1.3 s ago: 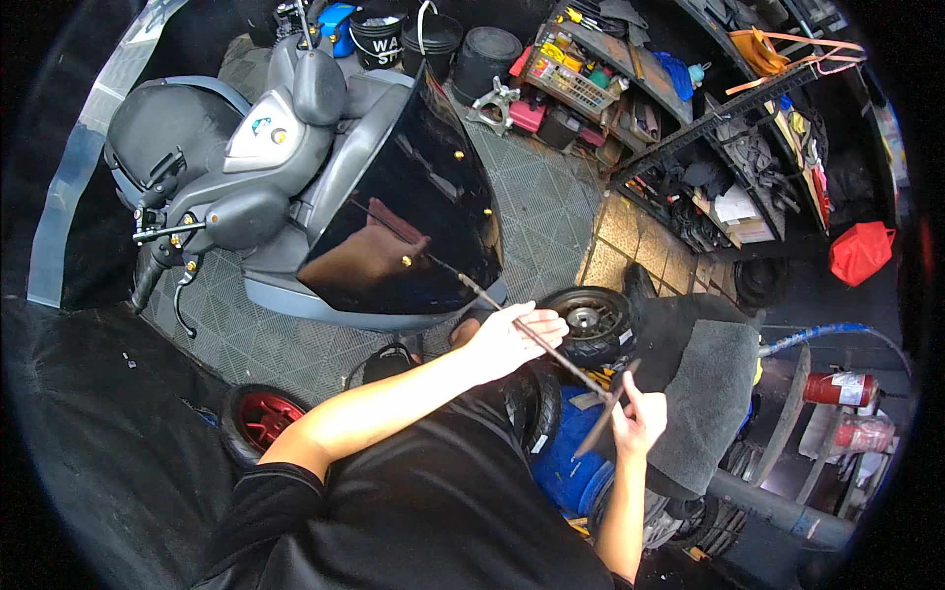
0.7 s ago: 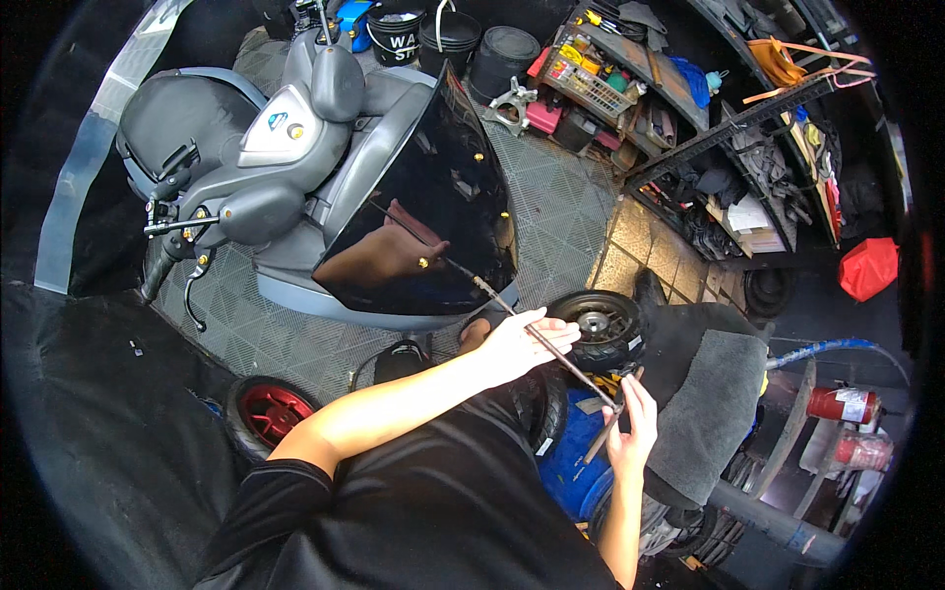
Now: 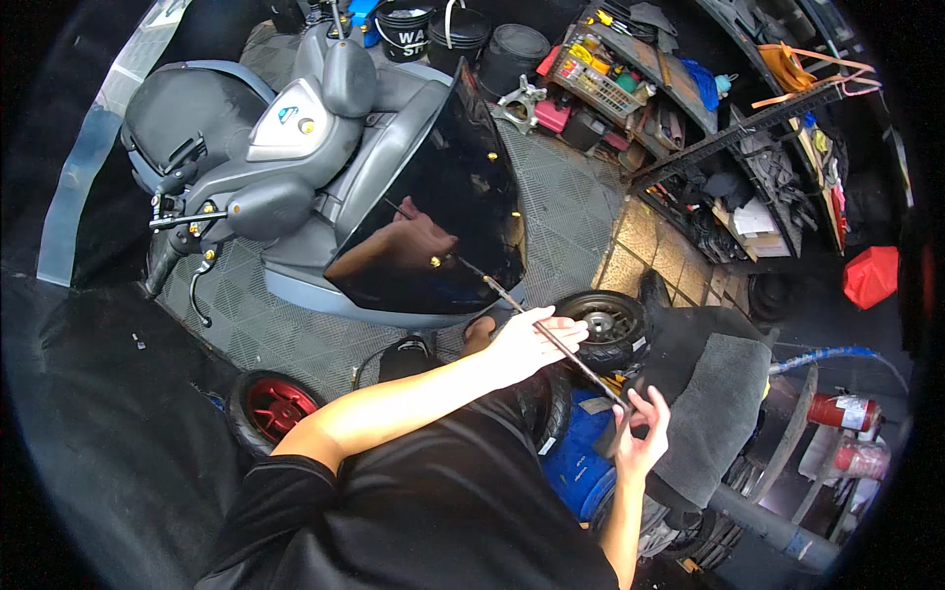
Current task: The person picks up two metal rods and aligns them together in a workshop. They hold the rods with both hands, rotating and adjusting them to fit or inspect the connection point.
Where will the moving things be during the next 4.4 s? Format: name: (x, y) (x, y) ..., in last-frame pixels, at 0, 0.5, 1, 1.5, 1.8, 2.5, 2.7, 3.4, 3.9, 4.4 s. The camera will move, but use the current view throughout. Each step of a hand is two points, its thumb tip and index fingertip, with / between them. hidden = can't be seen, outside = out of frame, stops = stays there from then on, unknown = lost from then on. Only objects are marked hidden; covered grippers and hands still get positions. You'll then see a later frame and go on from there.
long metal T-handle wrench: (549, 335) (558, 340) (557, 337) (549, 343) (551, 343) (550, 335) (553, 334) (632, 373) (696, 289) (675, 252)
left hand: (552, 309)/(567, 321) (549, 306)/(558, 331) (548, 303)/(551, 325) (542, 311)/(547, 327) (543, 308)/(547, 324) (545, 305)/(554, 328) (548, 305)/(555, 326) (586, 318)/(605, 335) (668, 294)/(649, 307) (672, 254)/(648, 259)
right hand: (624, 406)/(654, 387) (635, 409)/(654, 385) (655, 397)/(626, 412) (631, 397)/(617, 401) (651, 388)/(613, 411) (604, 404)/(617, 395) (625, 380)/(615, 397) (699, 398)/(682, 424) (749, 291)/(745, 289) (757, 272)/(751, 269)

